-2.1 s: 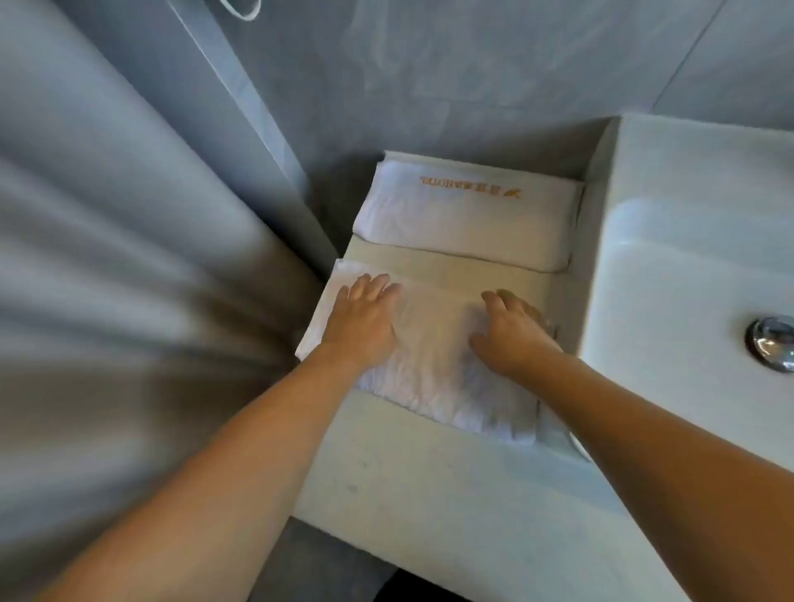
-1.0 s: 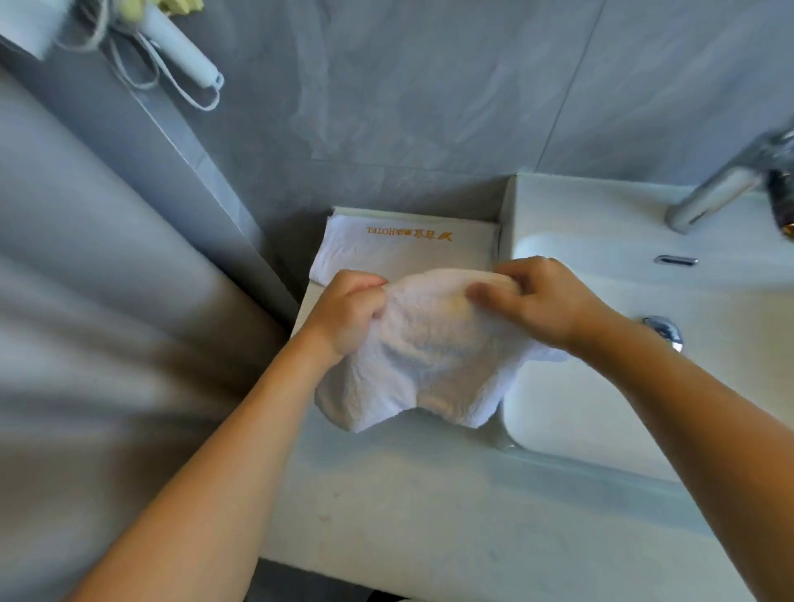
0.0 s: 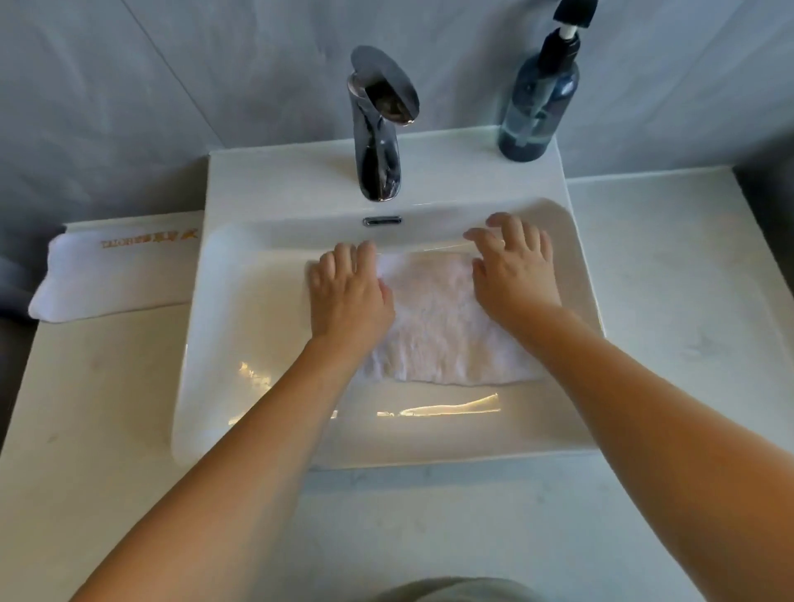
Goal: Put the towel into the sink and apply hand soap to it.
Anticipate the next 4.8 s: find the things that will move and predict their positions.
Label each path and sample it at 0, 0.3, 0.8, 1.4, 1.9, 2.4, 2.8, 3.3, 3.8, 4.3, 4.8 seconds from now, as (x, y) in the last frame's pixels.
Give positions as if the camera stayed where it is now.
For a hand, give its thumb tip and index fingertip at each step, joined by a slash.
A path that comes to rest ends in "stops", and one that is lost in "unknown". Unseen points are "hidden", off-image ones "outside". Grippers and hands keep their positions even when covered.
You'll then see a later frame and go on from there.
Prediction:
white towel: (434, 318) (415, 319) (453, 317) stops
blue soap pump bottle: (541, 97) (541, 97) (541, 97) (548, 92) (534, 144) (358, 380) (353, 380) (349, 381) (425, 298) (544, 124) (560, 83)
left hand: (371, 284)/(363, 266) (382, 300)/(365, 275) (459, 277)/(438, 245) (545, 30)/(546, 71) (549, 55)/(562, 105) (373, 315)/(381, 360) (370, 314)/(374, 356) (363, 312)/(369, 346) (432, 240)/(448, 272) (572, 42)/(562, 104) (573, 67)/(549, 109)
right hand: (474, 259)/(471, 236) (441, 297)/(456, 256) (507, 253)/(506, 233) (598, 32)/(561, 95) (572, 66)/(539, 122) (382, 329)/(378, 379) (374, 324)/(355, 367) (366, 321)/(359, 361) (466, 320)/(442, 327) (570, 173)/(547, 127) (580, 143)/(582, 116)

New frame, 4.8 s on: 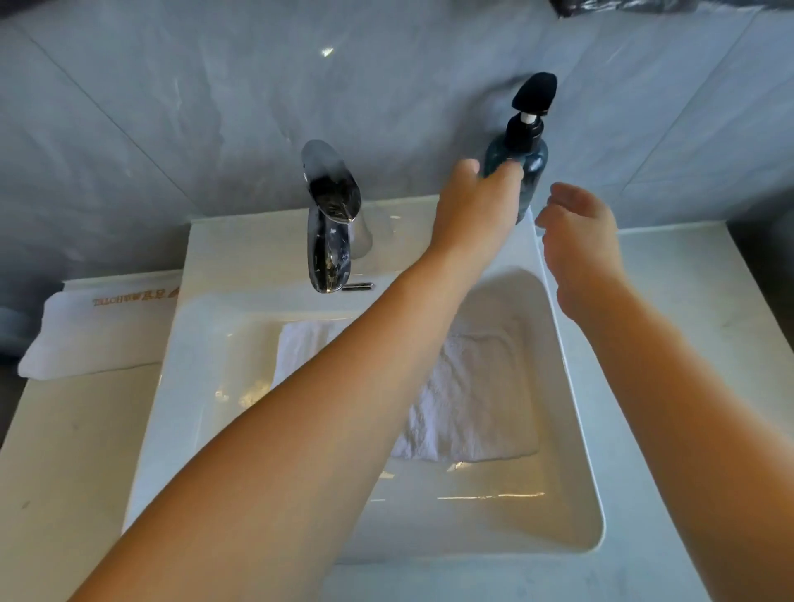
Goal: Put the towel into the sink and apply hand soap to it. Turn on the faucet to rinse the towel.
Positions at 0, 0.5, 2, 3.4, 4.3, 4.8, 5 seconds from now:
white towel: (437, 395) (437, 395) (372, 407) (367, 413) (366, 424) stops
left hand: (522, 157)/(506, 192) (297, 218)/(302, 167) (321, 371)/(325, 380) (353, 360)/(345, 377) (353, 365)/(342, 379) (364, 389)/(354, 409) (362, 384)/(353, 402)
right hand: (543, 220)/(547, 190) (362, 191)/(353, 237) (413, 376)/(416, 359) (382, 382)/(388, 393) (378, 387)/(394, 402) (386, 396)/(392, 401) (387, 393)/(391, 405)

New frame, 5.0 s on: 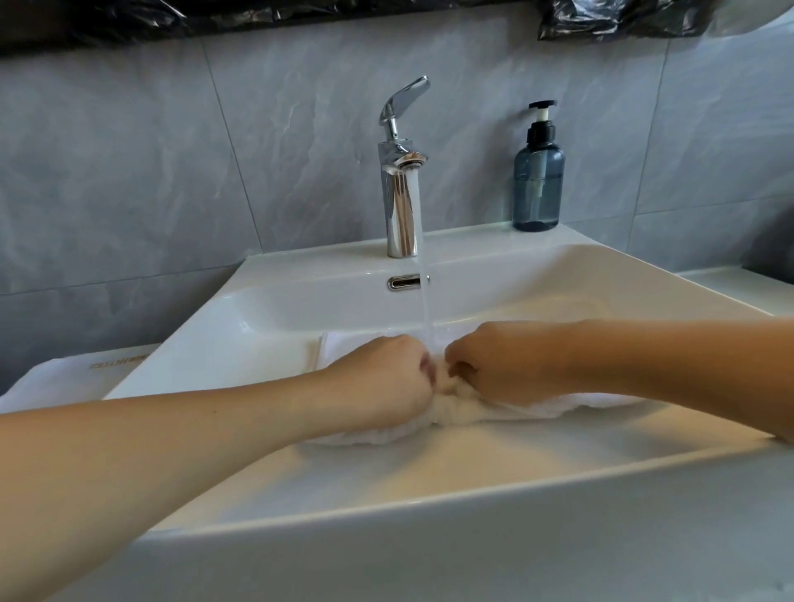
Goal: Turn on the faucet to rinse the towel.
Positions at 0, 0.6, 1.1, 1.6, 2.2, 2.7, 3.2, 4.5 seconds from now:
white towel: (449, 395) (443, 374) (437, 359) (422, 365) (445, 378) (451, 377) (435, 366) (434, 363)
left hand: (426, 367)/(416, 391) (379, 338)/(408, 323) (399, 363)/(386, 351) (393, 336)/(402, 315) (420, 342)/(417, 355) (420, 339)/(416, 353) (413, 325)/(387, 324) (411, 324)/(401, 349)
right hand: (461, 376)/(470, 391) (457, 340)/(467, 332) (448, 363)/(483, 346) (443, 350)/(457, 328) (461, 346)/(462, 345) (461, 341)/(465, 346) (453, 337)/(437, 293) (436, 338)/(456, 344)

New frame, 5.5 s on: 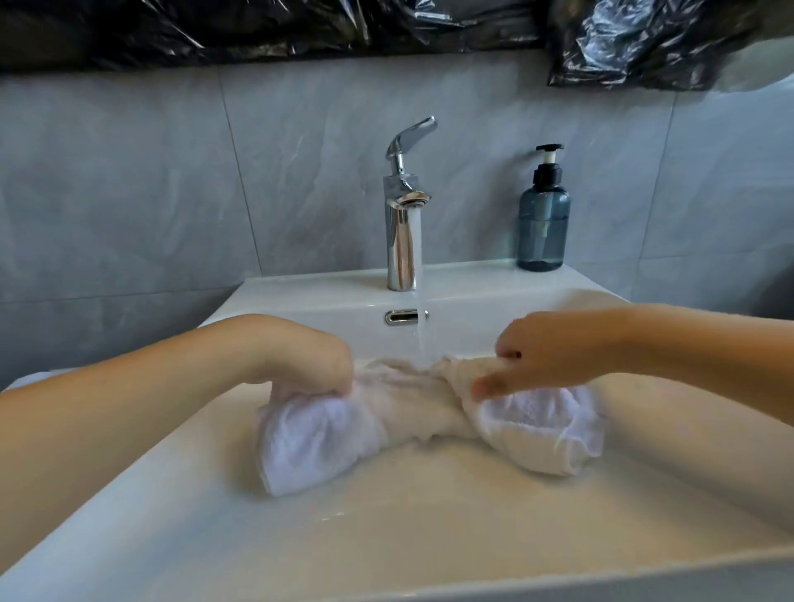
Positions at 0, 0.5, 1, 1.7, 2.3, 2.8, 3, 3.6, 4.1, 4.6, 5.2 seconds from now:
white towel: (422, 403) (407, 403) (426, 427) (416, 408) (429, 388) (440, 401) (439, 386) (452, 404) (431, 349) (420, 410) (423, 408)
left hand: (348, 384)/(347, 388) (387, 316)/(379, 334) (409, 370)/(398, 390) (363, 398)/(345, 392) (398, 346)/(389, 346) (421, 368)/(404, 379) (395, 332)/(394, 351) (414, 371)/(407, 389) (388, 268)/(416, 288) (354, 332)/(367, 331) (399, 363)/(366, 371)
right hand: (460, 392)/(508, 378) (426, 379)/(439, 360) (445, 382)/(447, 394) (516, 348)/(513, 347) (452, 373)/(446, 353) (453, 387)/(436, 349) (469, 375)/(454, 363) (447, 368)/(458, 378) (446, 305)/(470, 308) (413, 383)/(424, 351) (428, 395)/(457, 370)

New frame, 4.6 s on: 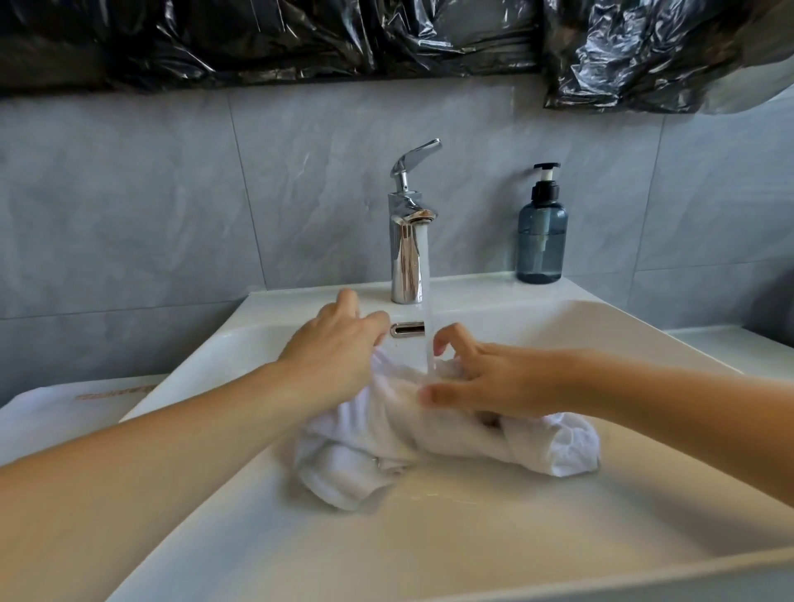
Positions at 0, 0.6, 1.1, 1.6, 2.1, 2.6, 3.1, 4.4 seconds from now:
white towel: (428, 422) (430, 420) (432, 414) (443, 426) (434, 428) (438, 387) (422, 408) (438, 434)
left hand: (361, 345)/(374, 344) (406, 376)/(373, 384) (395, 369)/(388, 382) (412, 381)/(405, 392) (408, 388)/(409, 416) (415, 362)/(413, 345) (398, 343)/(375, 363) (454, 397)/(427, 417)
right hand: (422, 395)/(430, 363) (435, 407)/(463, 381) (437, 402)/(476, 407) (441, 398)/(468, 411) (434, 397)/(468, 403) (494, 343)/(472, 345) (498, 351)/(477, 349) (464, 383)/(481, 397)

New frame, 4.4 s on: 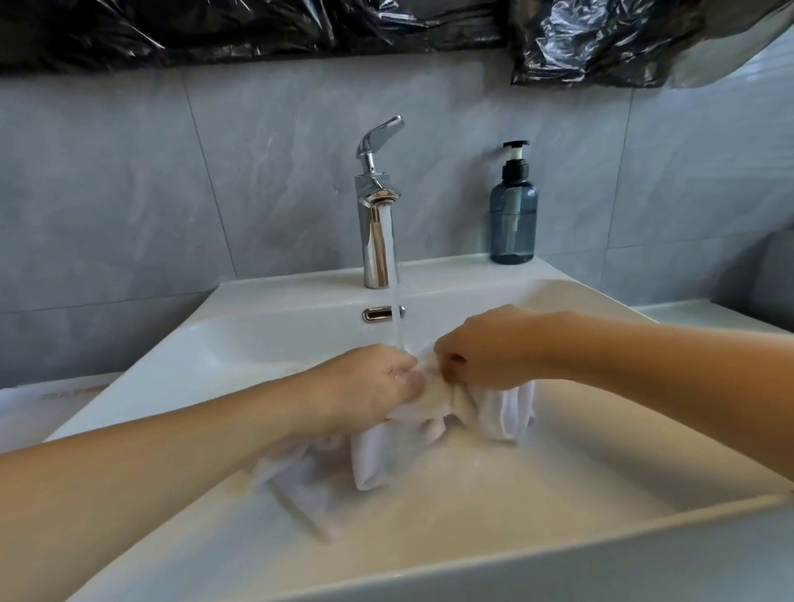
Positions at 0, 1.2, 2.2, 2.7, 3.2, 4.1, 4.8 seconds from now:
white towel: (409, 416) (388, 407) (391, 415) (390, 404) (389, 408) (399, 428) (399, 408)
left hand: (424, 379)/(398, 399) (368, 361)/(367, 366) (388, 329)/(378, 329) (370, 326)/(373, 331) (397, 328)/(388, 343) (383, 367)/(378, 363) (362, 352)/(344, 356)
right hand: (434, 364)/(451, 377) (457, 356)/(460, 362) (431, 376)/(444, 368) (446, 319)/(455, 330) (420, 367)/(432, 363) (419, 389)/(434, 394) (420, 362)/(447, 374)

